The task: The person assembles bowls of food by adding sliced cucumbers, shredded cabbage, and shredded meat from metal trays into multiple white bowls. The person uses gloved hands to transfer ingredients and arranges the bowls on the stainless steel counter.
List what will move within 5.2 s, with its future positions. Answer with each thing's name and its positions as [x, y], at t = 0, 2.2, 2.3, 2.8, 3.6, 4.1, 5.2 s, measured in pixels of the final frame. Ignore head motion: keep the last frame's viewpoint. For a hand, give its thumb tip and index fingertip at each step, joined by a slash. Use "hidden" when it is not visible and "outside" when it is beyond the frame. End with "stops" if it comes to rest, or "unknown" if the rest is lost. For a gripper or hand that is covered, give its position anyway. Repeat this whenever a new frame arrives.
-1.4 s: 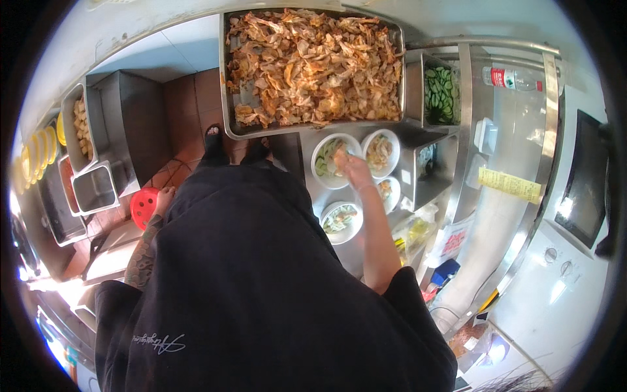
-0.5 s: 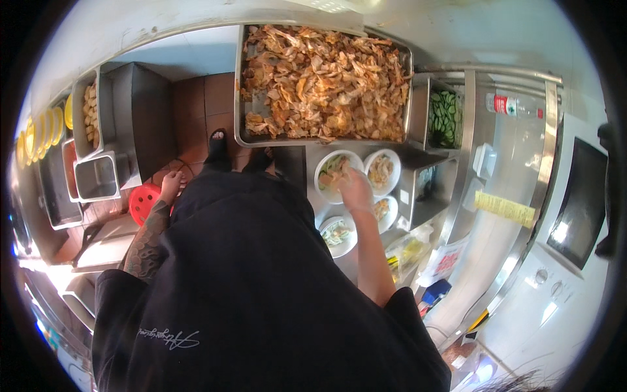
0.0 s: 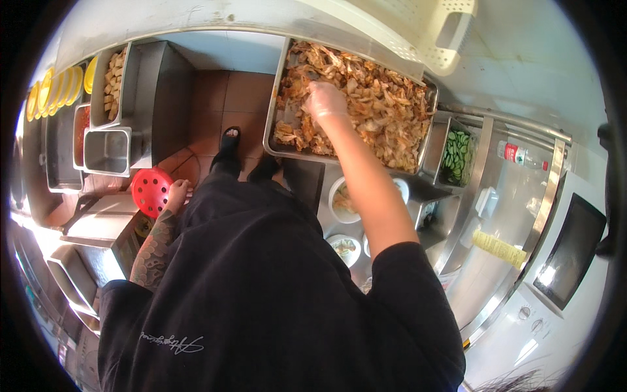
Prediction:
left hand: [187, 180]/[190, 184] [191, 158]/[192, 164] [193, 158]/[193, 164] [193, 157]/[193, 163] [196, 152]/[196, 159] [200, 149]/[200, 156] [197, 154]/[196, 159]
right hand: [315, 93]/[315, 93] [355, 200]/[355, 195] [357, 199]/[358, 194] [355, 202]/[355, 197] [360, 200]/[359, 193] [357, 202]/[356, 191] [365, 201]/[366, 193]

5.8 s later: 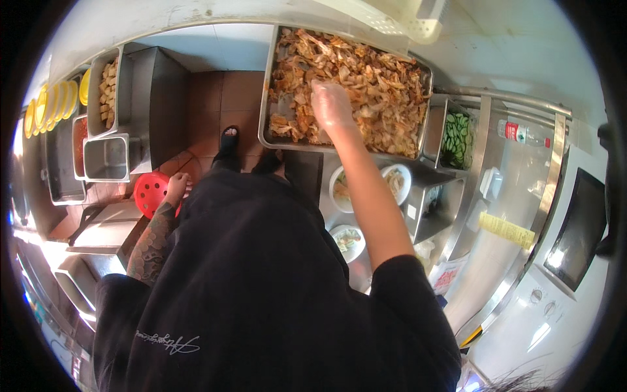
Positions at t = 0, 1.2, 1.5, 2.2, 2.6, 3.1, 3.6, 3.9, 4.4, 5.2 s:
handful of shredded meat: hidden hidden hidden [326, 93] [365, 146] [353, 186] [353, 179] [364, 189] [357, 183] [357, 183]
left hand: [187, 174]/[189, 178] [187, 183]/[190, 187] [186, 186]/[190, 189] [189, 175]/[192, 179] [184, 169]/[185, 174] [197, 135]/[196, 141] [201, 129]/[199, 134] [204, 128]/[202, 133] [208, 131]/[207, 136] [201, 136]/[200, 141]
right hand: [320, 95]/[317, 91] [322, 85]/[319, 81] [323, 124]/[320, 125] [327, 88]/[326, 86] [369, 141]/[365, 135] [352, 193]/[354, 191] [351, 183]/[354, 180] [361, 193]/[360, 192] [362, 193]/[363, 193] [389, 222]/[387, 221]

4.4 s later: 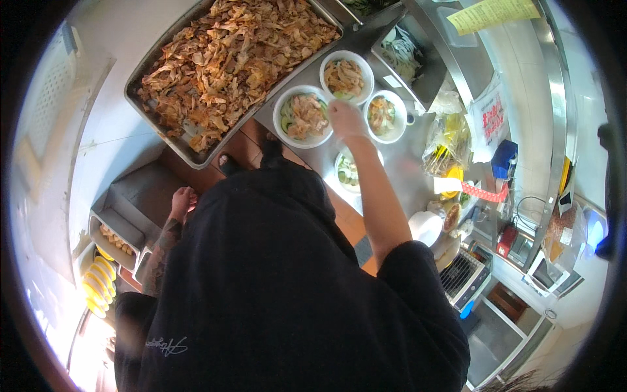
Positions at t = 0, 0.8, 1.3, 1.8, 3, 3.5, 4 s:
left hand: [190, 187]/[193, 190] [191, 194]/[194, 198] [181, 210]/[183, 214] [190, 195]/[193, 200] [195, 194]/[196, 198] [193, 186]/[196, 190] [187, 197]/[190, 200]
right hand: [326, 112]/[329, 110] [386, 110]/[386, 109] [353, 74]/[352, 74] [355, 83]/[353, 83] [351, 94]/[351, 90] [371, 96]/[371, 90] [385, 115]/[385, 111]

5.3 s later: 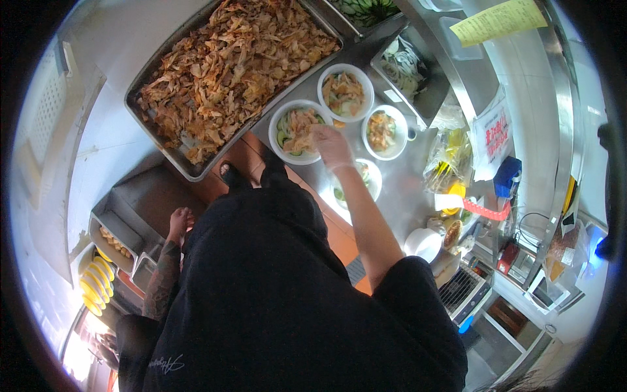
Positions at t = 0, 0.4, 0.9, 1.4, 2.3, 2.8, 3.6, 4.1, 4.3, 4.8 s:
left hand: [186, 206]/[189, 210] [192, 204]/[196, 206] [214, 253]/[218, 252] [226, 258]/[229, 258] [223, 248]/[228, 247] [226, 250]/[231, 249] [226, 248]/[231, 247] [223, 245]/[228, 245] stops
right hand: [320, 132]/[317, 130] [305, 125]/[305, 118] [190, 111]/[192, 107] [183, 115]/[182, 108] [178, 112]/[180, 107] [183, 103]/[184, 101] [195, 100]/[192, 96] [189, 88]/[193, 79] [210, 96]/[212, 89] [180, 105]/[185, 99]

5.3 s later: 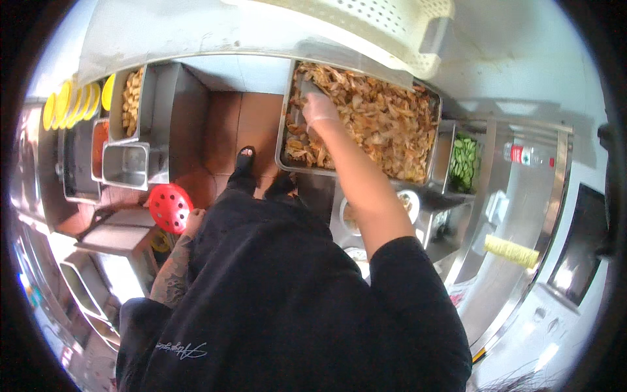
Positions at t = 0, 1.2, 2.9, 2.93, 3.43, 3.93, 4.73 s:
handful of shredded meat: hidden [398, 226] [353, 265] stops
left hand: [202, 209]/[204, 212] [192, 162]/[189, 164] [208, 178]/[209, 182] [204, 182]/[204, 186] [203, 196]/[203, 197] [197, 216]/[199, 219] [197, 207]/[196, 210]
right hand: [310, 105]/[309, 100] [383, 221]/[388, 218] [369, 241]/[373, 235] [374, 227]/[377, 220] [374, 135]/[377, 135] [408, 119]/[402, 111] [375, 106]/[372, 107]

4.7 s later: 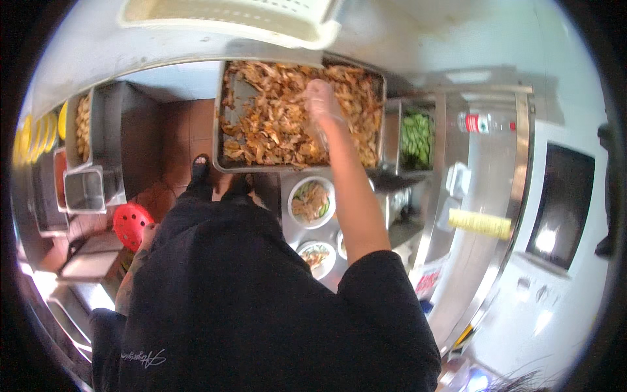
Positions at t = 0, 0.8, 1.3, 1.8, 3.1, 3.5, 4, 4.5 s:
handful of shredded meat: hidden hidden hidden hidden [257, 126] [264, 152] [325, 260] [312, 257]
left hand: [158, 222]/[158, 226] [186, 160]/[185, 164] [175, 167]/[175, 170] [152, 204]/[154, 207] [166, 202]/[167, 206] [161, 205]/[160, 208] [168, 168]/[166, 173] [177, 166]/[174, 172]
right hand: [310, 95]/[308, 96] [319, 262]/[320, 261] [324, 259]/[327, 253] [272, 140]/[276, 137] [255, 123]/[261, 129] [266, 150]/[265, 157] [330, 260]/[331, 256] [312, 259]/[319, 256]

